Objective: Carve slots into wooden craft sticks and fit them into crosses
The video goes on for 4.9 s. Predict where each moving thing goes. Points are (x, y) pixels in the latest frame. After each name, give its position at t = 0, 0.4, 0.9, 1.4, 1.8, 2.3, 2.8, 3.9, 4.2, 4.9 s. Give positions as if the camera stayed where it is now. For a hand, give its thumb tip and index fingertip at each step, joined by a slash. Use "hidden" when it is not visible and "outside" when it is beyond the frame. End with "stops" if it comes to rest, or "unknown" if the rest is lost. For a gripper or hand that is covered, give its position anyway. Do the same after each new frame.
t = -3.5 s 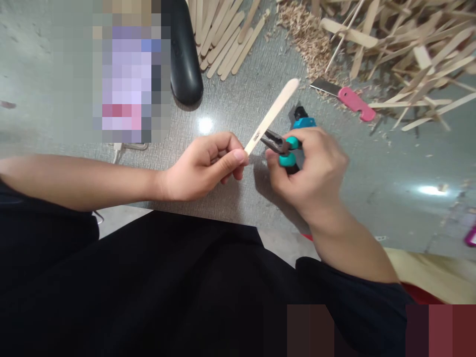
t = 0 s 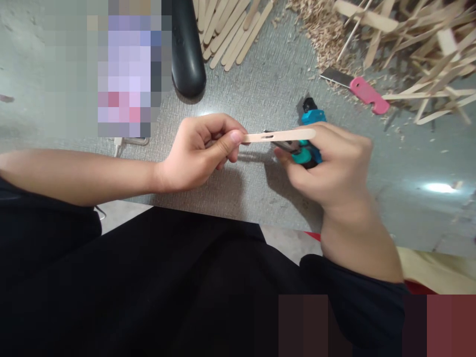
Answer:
slotted wooden craft stick: (275, 136) (270, 125) (269, 127) (270, 131) (261, 151) (257, 157) (247, 167) (270, 145) (265, 151) (253, 99)
teal-handled needle-nose pliers: (296, 150) (295, 145) (295, 145) (296, 147) (292, 161) (288, 170) (280, 174) (297, 160) (295, 165) (318, 121)
left hand: (265, 132)/(240, 149) (258, 123)/(238, 141) (262, 125)/(239, 141) (268, 123)/(232, 144) (264, 128)/(236, 143) (268, 136)/(235, 149) (267, 144)/(234, 155) (253, 131)/(228, 146) (251, 132)/(226, 145) (240, 105)/(225, 124)
right hand: (278, 150)/(281, 150) (281, 148)/(282, 148) (279, 150)/(282, 148) (280, 151)/(281, 151) (271, 166)/(274, 166) (270, 176)/(273, 177) (266, 180)/(271, 183) (274, 162)/(276, 163) (272, 169)/(276, 171) (298, 133)/(308, 123)

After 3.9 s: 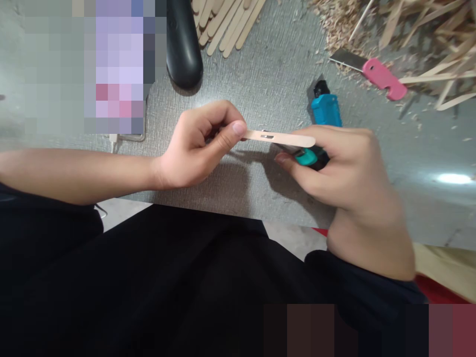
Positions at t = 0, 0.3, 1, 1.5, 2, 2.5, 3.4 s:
slotted wooden craft stick: (272, 138) (267, 144) (254, 87) (253, 103) (252, 105) (248, 105) (241, 100)
teal-handled needle-nose pliers: (301, 154) (299, 158) (324, 111) (384, 69) (354, 93) (356, 92) hidden
left hand: (253, 123)/(228, 140) (251, 124)/(226, 140) (238, 94)/(223, 117) (245, 105)/(224, 119) (251, 108)/(222, 124) (245, 105)/(221, 123) (240, 105)/(224, 132)
right hand: (277, 156)/(279, 157) (274, 163)/(279, 166) (303, 124)/(314, 113) (339, 92)/(367, 76) (331, 96)/(351, 90) (334, 94)/(350, 91) (248, 33)/(240, 62)

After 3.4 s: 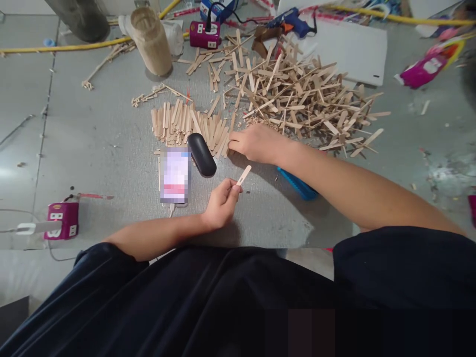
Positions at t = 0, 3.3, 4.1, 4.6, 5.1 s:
slotted wooden craft stick: (242, 178) (278, 212) (246, 161) stops
plain wooden craft stick: hidden (418, 144) (299, 173) (249, 194) (245, 194)
blue utility knife: (296, 182) (296, 182) (296, 182) (296, 182) (288, 168)
left hand: (243, 181)/(236, 193) (262, 206)/(263, 207) (234, 160)/(236, 161) (239, 198)/(238, 196) (232, 193)/(235, 188)
right hand: (236, 144)/(234, 152) (406, 149)/(381, 134) (302, 175)/(296, 178) (253, 193)/(250, 194) (276, 173)/(284, 161)

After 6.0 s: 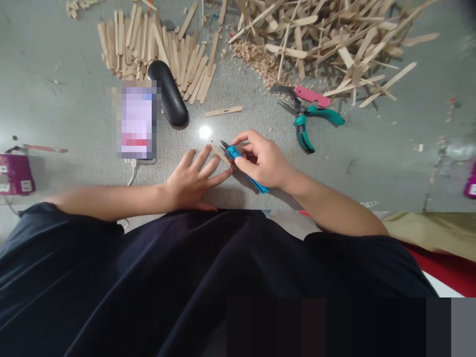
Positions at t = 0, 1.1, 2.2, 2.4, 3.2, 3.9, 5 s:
blue utility knife: (245, 168) (269, 164) (258, 176) stops
left hand: (210, 207)/(232, 174) (214, 209)/(235, 174) (219, 212)/(234, 177) (219, 211)/(234, 177) (217, 211)/(237, 175) stops
right hand: (233, 163)/(231, 150) (241, 163)/(234, 148) (234, 171)/(230, 164) (234, 172)/(229, 163) (235, 173)/(229, 167) (234, 172)/(227, 167) (231, 170)/(227, 166)

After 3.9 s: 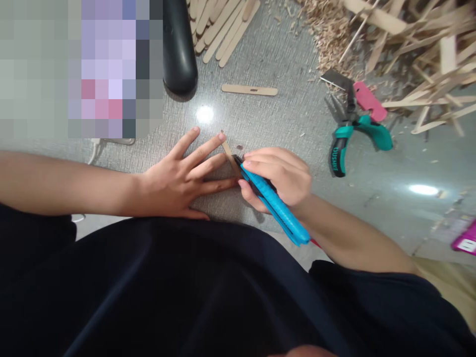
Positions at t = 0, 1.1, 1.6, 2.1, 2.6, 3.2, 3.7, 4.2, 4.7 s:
blue utility knife: (275, 203) (275, 202) (275, 206) (275, 209) (276, 214) (286, 204) (288, 201) (283, 200) (282, 204)
left hand: (206, 216)/(240, 180) (203, 215)/(240, 178) (206, 217)/(236, 177) (207, 216)/(235, 177) (206, 215)/(234, 178) (213, 201)/(232, 142) stops

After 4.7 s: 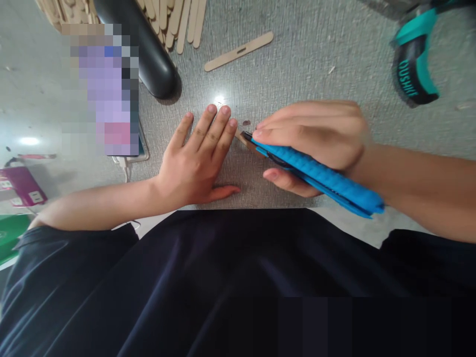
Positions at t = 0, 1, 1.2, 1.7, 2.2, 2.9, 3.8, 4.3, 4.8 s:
blue utility knife: (316, 174) (321, 181) (322, 178) (327, 184) (328, 186) (310, 189) (301, 193) (301, 192) (305, 194)
right hand: (261, 167)/(246, 148) (262, 163)/(244, 153) (264, 163)/(246, 149) (269, 164)/(253, 151) (270, 166)/(254, 156) (258, 168)/(256, 160) (258, 161)/(249, 164) (255, 165)/(247, 166) (255, 165)/(245, 160)

